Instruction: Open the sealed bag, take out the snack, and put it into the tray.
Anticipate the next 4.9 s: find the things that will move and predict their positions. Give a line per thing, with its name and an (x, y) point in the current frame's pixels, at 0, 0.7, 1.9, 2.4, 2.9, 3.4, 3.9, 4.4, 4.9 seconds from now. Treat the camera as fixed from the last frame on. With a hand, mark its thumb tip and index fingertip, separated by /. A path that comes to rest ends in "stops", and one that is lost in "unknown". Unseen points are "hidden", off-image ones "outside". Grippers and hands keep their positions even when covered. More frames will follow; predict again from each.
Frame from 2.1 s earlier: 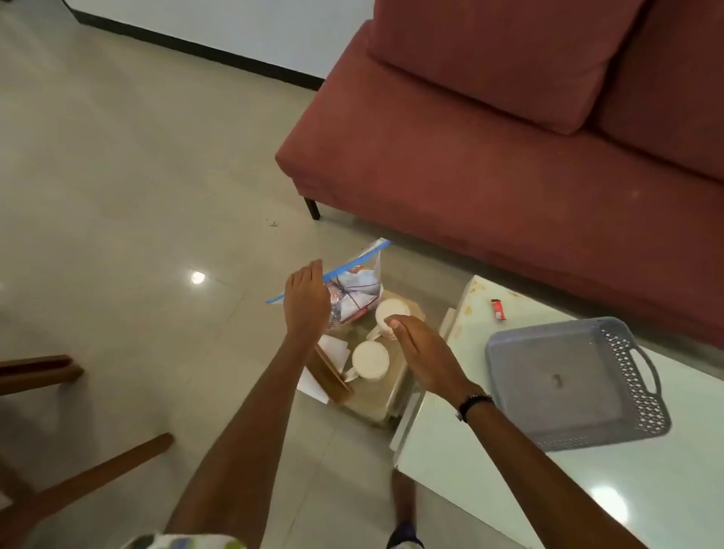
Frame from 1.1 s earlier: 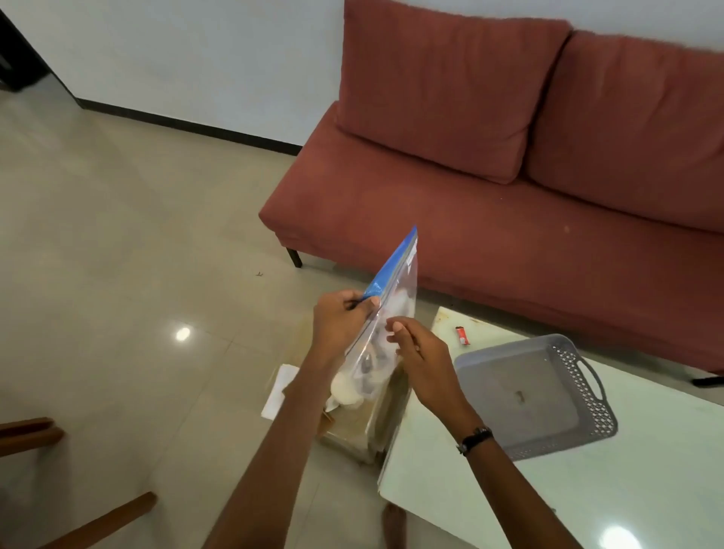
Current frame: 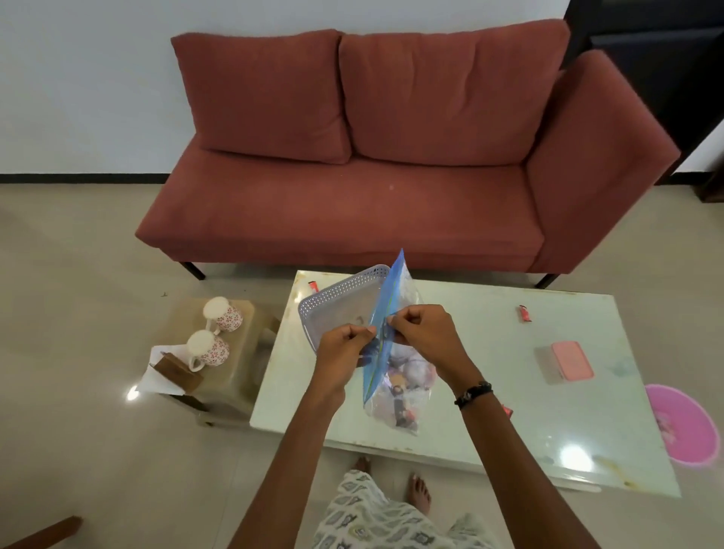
clear zip bag with blue seal: (396, 357) (351, 352) (318, 377) (317, 379) (315, 382) (304, 376) (299, 383) (297, 400) (301, 398)
left hand: (372, 326)/(377, 336) (346, 337)/(347, 341) (318, 371)/(318, 382) (326, 354)/(320, 367) (311, 359)/(309, 366) (289, 337)/(290, 338) (264, 341)/(266, 347) (270, 350)/(273, 355) (281, 359)/(284, 367)
right hand: (391, 321)/(387, 330) (351, 359)/(354, 359) (321, 383)/(329, 402) (327, 364)/(339, 375) (315, 340)/(322, 340) (337, 355)/(343, 367) (345, 337)/(349, 336) (309, 360)/(307, 372) (319, 351)/(312, 357)

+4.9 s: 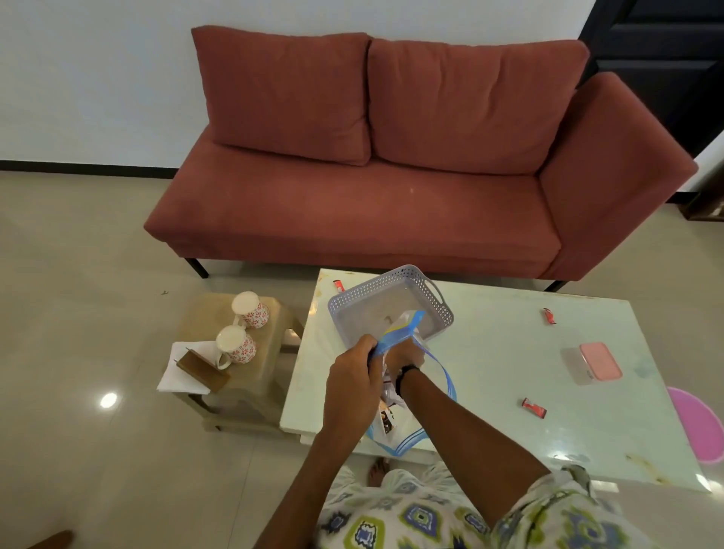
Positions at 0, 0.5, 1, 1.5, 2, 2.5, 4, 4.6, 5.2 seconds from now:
clear zip bag with blue seal: (402, 385) (390, 380) (385, 340) (381, 276) (388, 282) (387, 292) (374, 310) (388, 309) (386, 311)
yellow snack packet with purple stripe: hidden (375, 357) (392, 303) (439, 204) (416, 276) stops
salted peanuts packet: (376, 323) (376, 323) (376, 323) (376, 323) (376, 323) (376, 323) (375, 314) (376, 316) (416, 275)
left hand: (379, 344)/(379, 353) (358, 330)/(359, 339) (354, 288)/(355, 296) (347, 255)/(350, 264) (362, 268)/(364, 272) (367, 278)/(369, 285) (361, 308)/(360, 308) (374, 317)/(367, 309) (367, 304)/(370, 307)
right hand: (387, 343)/(388, 347) (381, 359)/(390, 377) (412, 303)/(400, 288) (460, 213)/(458, 198) (428, 280)/(426, 279) (428, 287)/(430, 282) (376, 325)/(379, 307) (388, 314)/(385, 301) (417, 280)/(422, 268)

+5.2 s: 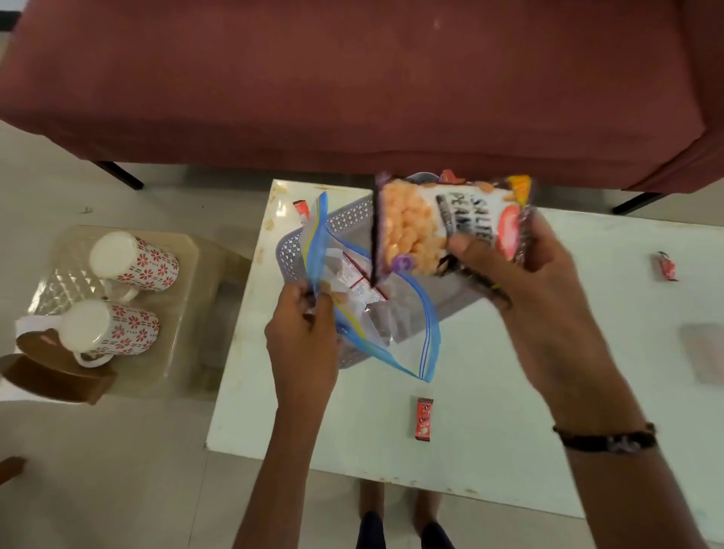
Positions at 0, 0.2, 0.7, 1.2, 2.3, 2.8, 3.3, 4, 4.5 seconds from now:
clear zip bag with blue seal: (368, 300) (372, 285) (376, 278) (367, 284) (331, 292) (338, 299) (353, 294) (343, 291) (356, 292)
salted peanuts packet: (450, 226) (504, 215) (459, 257) stops
red and yellow bhujia sev packet: (356, 281) (356, 281) (356, 281) (356, 281) (334, 277) (350, 287) (342, 304) (357, 304) (495, 235)
left hand: (324, 284)/(330, 291) (329, 261)/(328, 265) (330, 261)/(325, 262) (337, 272)/(321, 254) (293, 291)/(289, 268) (305, 290)/(299, 271) (318, 299)/(314, 280) (311, 298)/(304, 280) (313, 286)/(308, 267)
right hand: (453, 244)/(467, 201) (490, 228)/(518, 193) (456, 253)/(476, 233) (472, 240)/(499, 217) (351, 274)/(339, 275) (379, 305)/(380, 310) (348, 304)/(355, 301) (337, 327)/(350, 281) (469, 237)/(491, 217)

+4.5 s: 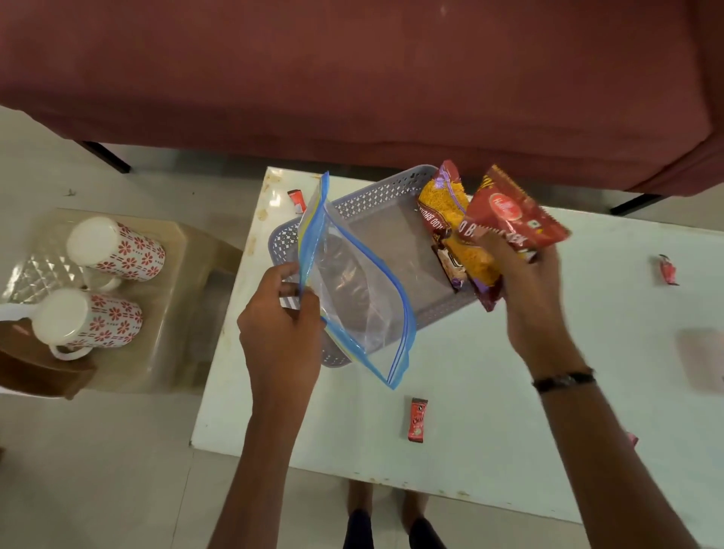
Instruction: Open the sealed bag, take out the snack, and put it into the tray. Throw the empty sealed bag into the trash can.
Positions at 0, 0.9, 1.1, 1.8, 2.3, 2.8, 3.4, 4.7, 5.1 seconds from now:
clear zip bag with blue seal: (353, 289) (366, 284) (365, 281) (369, 309) (696, 384) outside outside outside outside
red and yellow bhujia sev packet: (501, 232) (436, 251) stops
left hand: (307, 281)/(302, 261) (320, 283)/(314, 262) (319, 279)/(314, 258) (351, 306)/(262, 200) (538, 331)/(532, 317) outside outside outside outside
right hand: (475, 233)/(498, 213) (435, 248)/(468, 235) (392, 253)/(402, 236) (440, 303)/(420, 273) outside/(696, 278) outside outside outside outside

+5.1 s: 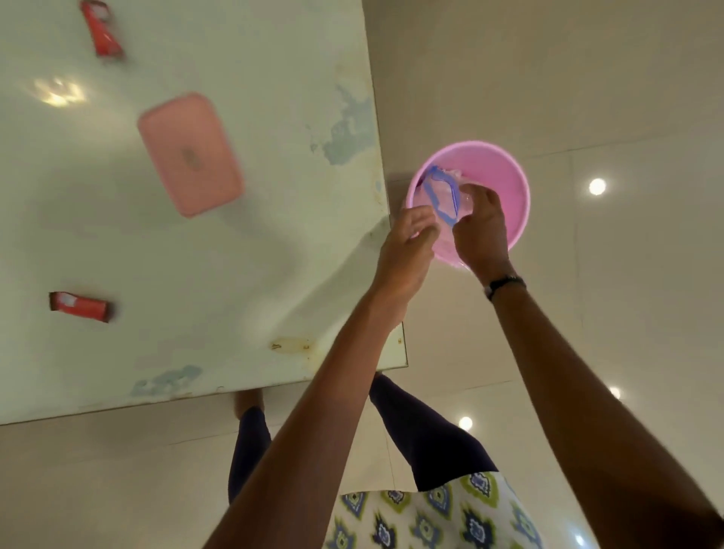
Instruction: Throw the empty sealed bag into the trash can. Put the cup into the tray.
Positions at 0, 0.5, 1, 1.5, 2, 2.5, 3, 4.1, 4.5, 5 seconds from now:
clear zip bag with blue seal: (450, 201) (317, 265) hidden hidden hidden hidden hidden hidden hidden hidden
left hand: (437, 228)/(437, 213) outside/(6, 225) outside outside outside outside outside outside outside outside
right hand: (475, 221)/(466, 186) (129, 198)/(56, 142) outside outside outside outside outside outside outside outside

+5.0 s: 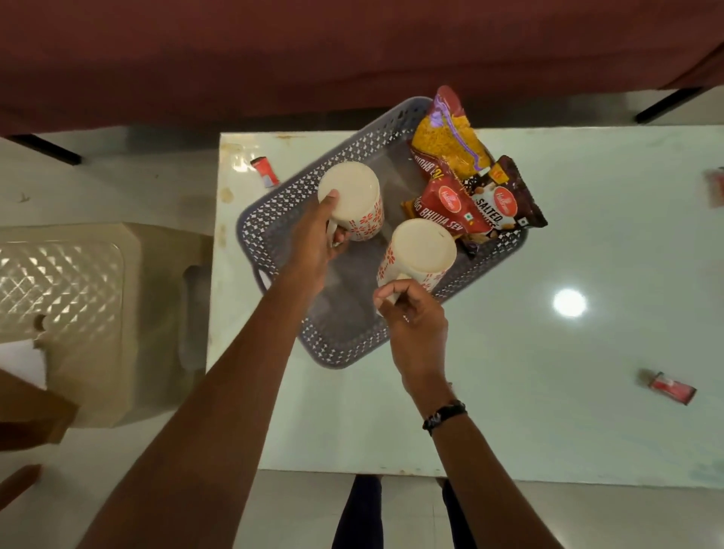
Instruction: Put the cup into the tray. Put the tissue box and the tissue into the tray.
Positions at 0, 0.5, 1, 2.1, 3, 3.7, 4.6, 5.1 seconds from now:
white mug with red flowers: (416, 258) (399, 235) (400, 235) stops
brown wooden tissue holder: (32, 413) (32, 413) (32, 413) (5, 405) (83, 325) (300, 269) (291, 273) (291, 273)
stack of white tissues: (23, 362) (23, 362) (23, 362) (23, 362) (23, 362) (23, 362) (23, 362) (31, 382)
left hand: (337, 196)/(339, 201) (340, 180)/(341, 179) (341, 179)/(341, 181) outside (44, 389)/outside (292, 302)/(280, 261) (20, 406)/(2, 384) (4, 410)/outside
right hand: (381, 303)/(379, 300) (356, 279)/(353, 270) (349, 278)/(346, 272) outside (78, 357)/(80, 336) (326, 282)/(329, 282) (54, 319)/(36, 307) outside

